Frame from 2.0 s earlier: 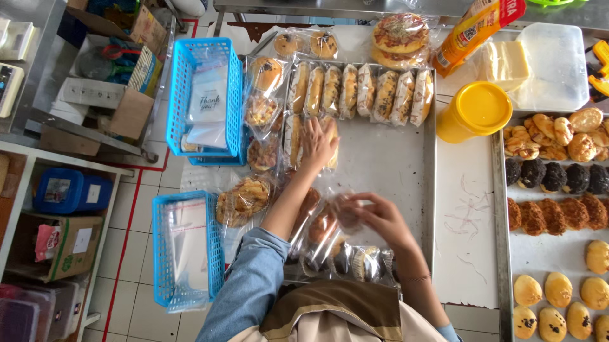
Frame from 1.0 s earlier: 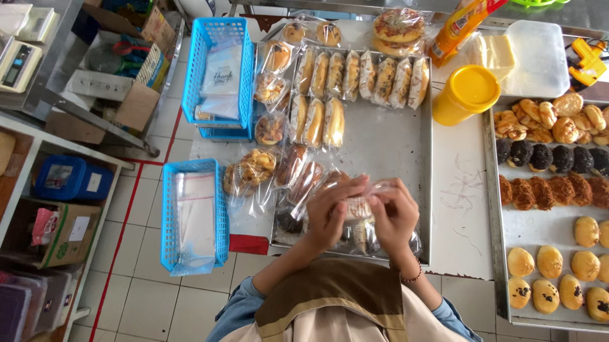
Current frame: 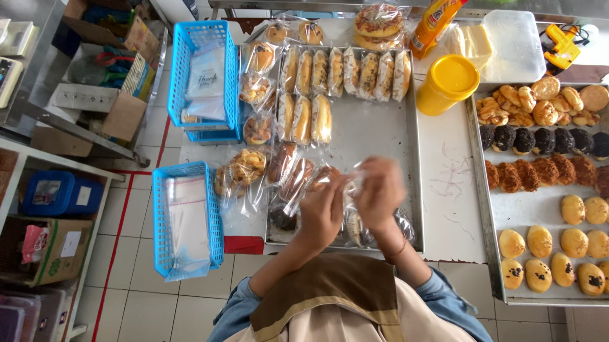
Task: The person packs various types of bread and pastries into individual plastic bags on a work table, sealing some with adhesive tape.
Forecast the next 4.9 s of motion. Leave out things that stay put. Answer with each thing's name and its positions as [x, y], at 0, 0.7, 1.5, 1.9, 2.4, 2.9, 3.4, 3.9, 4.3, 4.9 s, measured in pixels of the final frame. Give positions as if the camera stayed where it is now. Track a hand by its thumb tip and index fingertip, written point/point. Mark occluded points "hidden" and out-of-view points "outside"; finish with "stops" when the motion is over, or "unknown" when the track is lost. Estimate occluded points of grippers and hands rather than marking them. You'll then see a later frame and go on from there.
bagged brown oblong bread in paper liner: [348, 198] [339, 184] [335, 208] [337, 136] [323, 142] [316, 157] [313, 174] [319, 186] [315, 202] [341, 117]
left hand: [343, 189]/[347, 176] [339, 197]/[321, 178] [315, 175]/[324, 177] [314, 130]/[320, 135] [309, 150]/[312, 142] [294, 156]/[301, 161] [292, 176]/[294, 182] [304, 206]/[301, 215] [318, 212]/[317, 198] [352, 103]/[334, 98]
right hand: [373, 167]/[364, 169] [331, 190]/[345, 177] [366, 181]/[359, 180] [363, 133]/[357, 134] [354, 143]/[353, 153] [338, 153]/[340, 166] [326, 178]/[324, 178] [339, 207]/[335, 215] [336, 216]/[341, 225] [419, 170]/[401, 167]

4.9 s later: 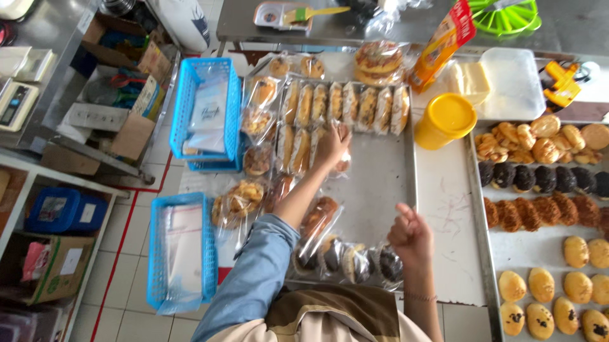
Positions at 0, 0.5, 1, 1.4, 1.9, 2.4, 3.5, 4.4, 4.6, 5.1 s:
bagged brown oblong bread in paper liner: [319, 218] [319, 218] [318, 237] [322, 260] [322, 253] [330, 254] [323, 221] [323, 246] [319, 223] [321, 238]
left hand: [352, 135]/[336, 128] [320, 151]/[304, 131] [320, 257]/[320, 211] [315, 241]/[331, 224] [311, 242]/[327, 231] [333, 238]/[331, 213] [320, 239]/[292, 216] [308, 209]/[321, 209] [299, 205]/[309, 201] [305, 257]/[306, 256]
right hand: [416, 209]/[397, 205] [324, 246]/[313, 228] [342, 212]/[341, 217] [336, 227]/[340, 222] [356, 227]/[352, 232] [332, 222]/[331, 210] [325, 230]/[344, 232] [340, 213]/[341, 212] [350, 211]/[347, 211] [333, 267]/[334, 268]

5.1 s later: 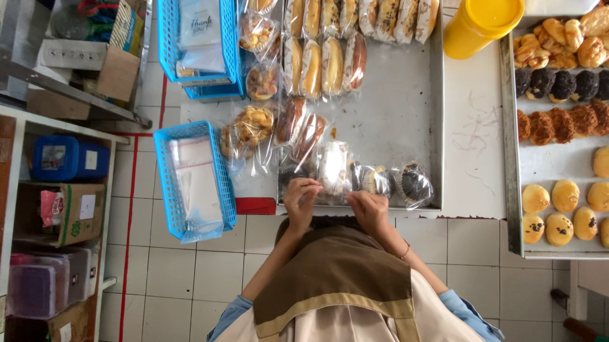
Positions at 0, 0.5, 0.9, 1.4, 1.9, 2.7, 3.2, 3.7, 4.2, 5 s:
bagged brown oblong bread in paper liner: [334, 167] [336, 168] [341, 173] [367, 131] [371, 70] [368, 80] stops
bagged brown oblong bread in paper liner: [290, 120] [290, 120] [290, 120] [290, 120] [290, 120] [290, 120] [290, 123] [324, 162] [322, 155] [336, 172]
left hand: [319, 187]/[320, 187] [315, 193]/[316, 199] [328, 197]/[329, 191] [373, 120]/[366, 106] [395, 57]/[388, 47] [238, 139]/[221, 130] [259, 141]/[243, 116] [321, 172]/[310, 132] [296, 177]/[299, 125] [307, 179]/[331, 159]
right hand: [348, 196]/[348, 197] [354, 194]/[356, 201] [357, 201]/[362, 209] [410, 166]/[396, 166] [485, 114]/[506, 95] [285, 152]/[277, 143] [281, 149]/[277, 137] [324, 120]/[317, 103] [324, 165]/[350, 126] [353, 160]/[353, 159]

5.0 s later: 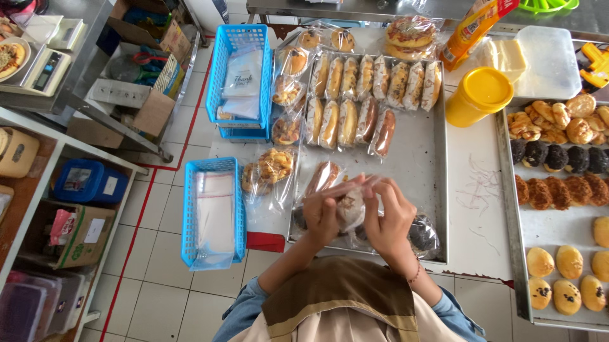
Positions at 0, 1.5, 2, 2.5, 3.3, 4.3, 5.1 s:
bagged brown oblong bread in paper liner: [349, 206] [391, 208] [374, 186] [375, 203] [370, 207] [349, 203] [371, 181]
left hand: [327, 201]/[350, 186] [401, 207]/[399, 191] [385, 178]/[380, 175] [377, 175]/[377, 153] [372, 166]/[377, 170] [338, 212]/[340, 221] [393, 169]/[388, 155]
right hand: [370, 189]/[369, 189] [411, 188]/[408, 184] [394, 213]/[390, 198] [375, 211]/[385, 193] [406, 181]/[402, 180] [372, 215]/[370, 225] [411, 183]/[414, 189]

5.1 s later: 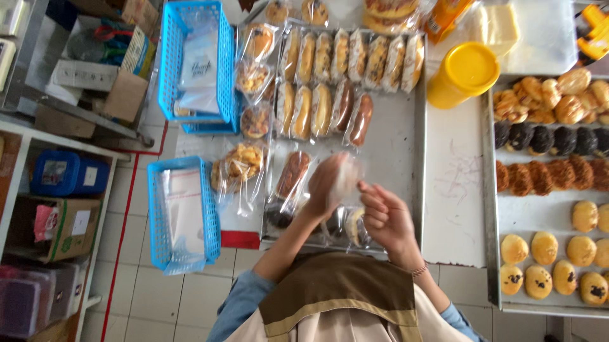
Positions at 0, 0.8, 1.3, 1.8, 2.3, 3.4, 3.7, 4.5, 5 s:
bagged brown oblong bread in paper liner: [343, 181] [367, 120] stops
bagged brown oblong bread in paper liner: [292, 175] [292, 175] [290, 186] [324, 210] [336, 219] [337, 198] [332, 188] [330, 216] [332, 211]
left hand: [360, 174]/[352, 163] [352, 128]/[342, 107] [280, 202]/[279, 197] [299, 228]/[318, 200] [304, 229]/[329, 224] [325, 211]/[325, 203] [319, 201]/[315, 197] [308, 206]/[316, 192] [314, 211]/[321, 206]
right hand: [377, 190]/[380, 198] [447, 161]/[469, 149] [326, 212]/[326, 176] [320, 242]/[324, 212] [350, 241]/[355, 232] [430, 176]/[427, 181] [366, 206]/[369, 204] [340, 219]/[339, 209] [348, 217]/[347, 212]

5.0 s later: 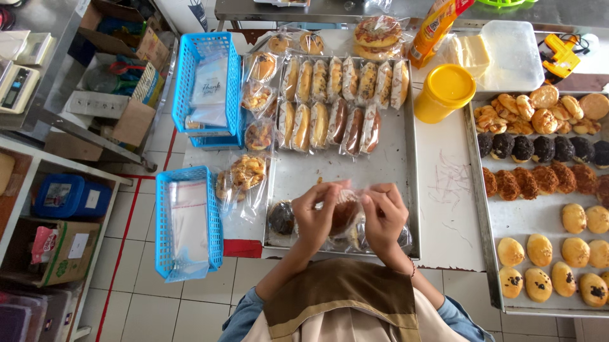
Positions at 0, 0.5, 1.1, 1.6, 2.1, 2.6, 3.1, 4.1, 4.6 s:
bagged brown oblong bread in paper liner: [343, 214] [346, 210] [345, 215] [353, 236] [397, 212] [388, 126] [388, 127] [368, 133] [368, 133]
bagged golden topped pastry: [247, 171] [247, 171] [247, 171] [247, 171] [247, 171] [247, 171] [247, 171] [230, 192] [284, 224]
left hand: [334, 191]/[340, 188] [326, 201]/[325, 203] [326, 235]/[328, 245] [362, 273]/[347, 218] [366, 184]/[396, 189] [396, 155]/[393, 125] [362, 151]/[381, 130] [239, 221]/[231, 197] [279, 206]/[276, 205]
right hand: [366, 195]/[364, 193] [368, 211]/[362, 216] [361, 237]/[367, 251] [376, 246]/[365, 255] [384, 218]/[411, 188] [397, 141]/[410, 132] [380, 133]/[395, 123] [424, 192]/[437, 181] [300, 249]/[292, 209]

